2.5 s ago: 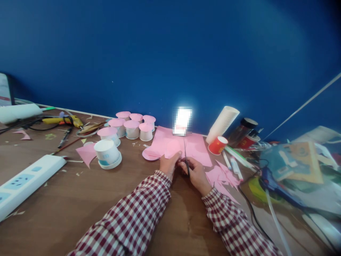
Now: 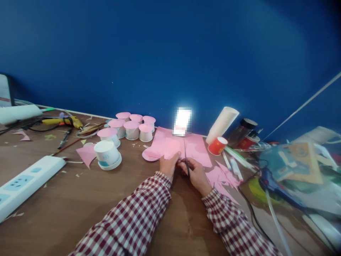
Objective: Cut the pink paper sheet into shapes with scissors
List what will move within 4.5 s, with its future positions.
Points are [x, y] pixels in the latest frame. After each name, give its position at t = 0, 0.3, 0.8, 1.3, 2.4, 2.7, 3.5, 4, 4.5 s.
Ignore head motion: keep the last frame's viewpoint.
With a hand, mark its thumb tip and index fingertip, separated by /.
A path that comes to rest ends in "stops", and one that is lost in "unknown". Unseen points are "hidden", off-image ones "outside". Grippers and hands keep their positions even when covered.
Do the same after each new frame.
black-handled scissors: [186, 159] [186, 159] [186, 159] [186, 160] [186, 159] [186, 159] [187, 159] [200, 156] [194, 156]
small pink paper piece: [174, 148] [173, 148] [174, 148] [174, 148] [174, 147] [174, 148] [175, 148] [179, 149] [183, 147]
right hand: [181, 165]/[179, 162] [181, 165]/[179, 162] [181, 165]/[179, 163] [181, 165]/[180, 162] [181, 165]/[180, 162] [181, 164]/[180, 162] [183, 162]/[181, 164] [196, 155]/[193, 157] [190, 159]/[188, 157]

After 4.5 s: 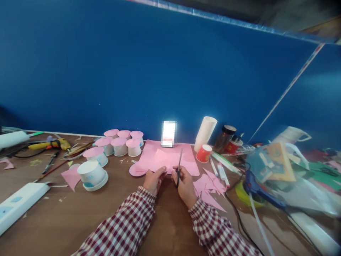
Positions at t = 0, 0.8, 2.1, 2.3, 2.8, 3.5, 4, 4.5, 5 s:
black-handled scissors: [178, 167] [177, 166] [161, 180] [162, 180] [163, 176] [176, 169] stops
small pink paper piece: [167, 159] [170, 159] [158, 158] [158, 159] [159, 159] [162, 160] stops
left hand: [168, 166]/[164, 168] [168, 166]/[166, 166] [160, 164]/[159, 167] [161, 164]/[159, 168] [163, 165]/[160, 168] stops
right hand: [173, 171]/[173, 169] [172, 169]/[171, 170] [160, 191]/[158, 185] [161, 189]/[158, 183] [161, 187]/[159, 181] [171, 175]/[170, 171] stops

